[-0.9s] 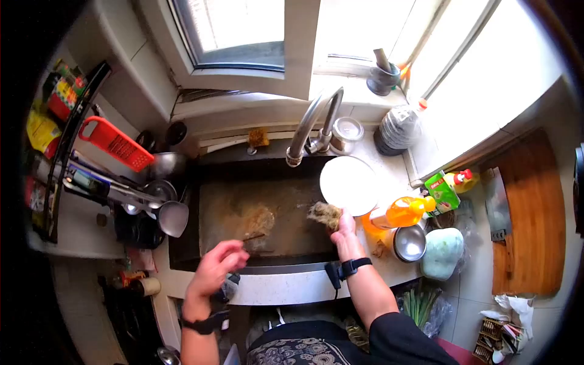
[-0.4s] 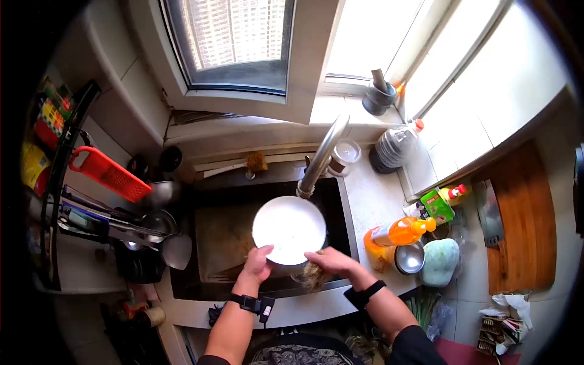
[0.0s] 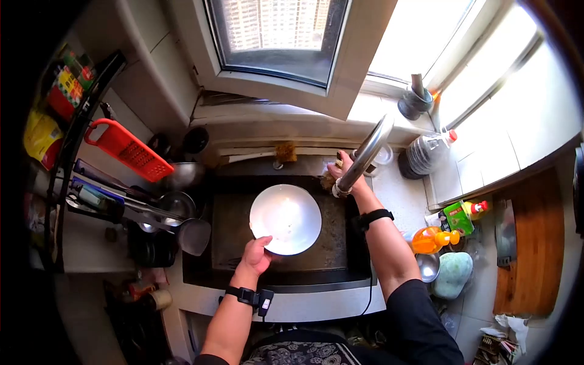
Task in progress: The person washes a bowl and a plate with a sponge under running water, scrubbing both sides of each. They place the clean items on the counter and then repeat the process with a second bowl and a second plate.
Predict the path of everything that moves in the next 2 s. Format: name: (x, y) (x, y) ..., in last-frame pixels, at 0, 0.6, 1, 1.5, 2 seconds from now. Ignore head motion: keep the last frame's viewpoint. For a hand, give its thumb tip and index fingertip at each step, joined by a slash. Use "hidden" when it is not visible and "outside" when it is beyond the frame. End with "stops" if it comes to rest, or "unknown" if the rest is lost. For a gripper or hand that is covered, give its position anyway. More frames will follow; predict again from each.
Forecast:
white plate: (286, 219) (305, 214) (304, 224) stops
brownish scrubbing sponge: (330, 177) (320, 225) (324, 221) (299, 232) (300, 238)
left hand: (271, 236)/(275, 228) (289, 226)/(301, 223) (279, 227)/(295, 227) (283, 228)/(298, 229) (284, 232)/(292, 230)
right hand: (328, 167)/(340, 152) (314, 239)/(314, 228) (322, 237)/(318, 233) (294, 260)/(291, 244) (306, 259)/(299, 252)

